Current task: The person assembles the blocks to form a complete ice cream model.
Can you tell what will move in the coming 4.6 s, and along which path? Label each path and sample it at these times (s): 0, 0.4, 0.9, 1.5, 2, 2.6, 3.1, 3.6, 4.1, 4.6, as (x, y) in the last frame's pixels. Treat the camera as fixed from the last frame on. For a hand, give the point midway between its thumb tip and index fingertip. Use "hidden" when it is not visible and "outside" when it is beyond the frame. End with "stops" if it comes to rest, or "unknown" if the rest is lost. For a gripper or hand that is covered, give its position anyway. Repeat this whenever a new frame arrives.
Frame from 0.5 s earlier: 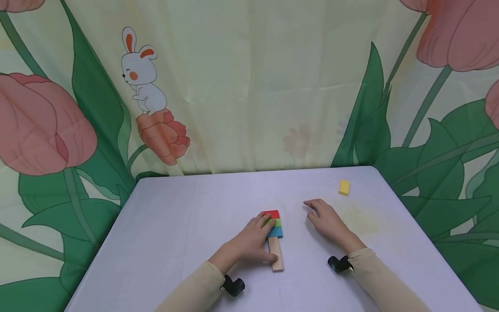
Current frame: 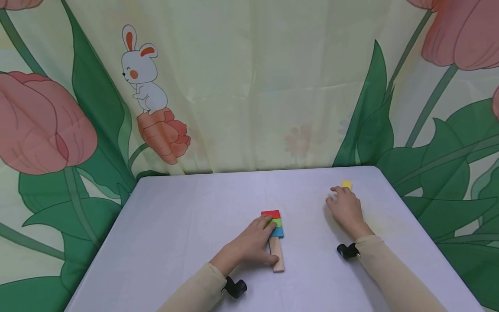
yellow wooden block: (347, 185) (346, 186) (343, 186) (330, 190) (314, 192) (297, 194) (287, 197) (277, 199) (272, 201) (273, 201)
right hand: (335, 194) (346, 194) (344, 195) (338, 196) (324, 196) (307, 198) (296, 200) (288, 202) (281, 204) (287, 197)

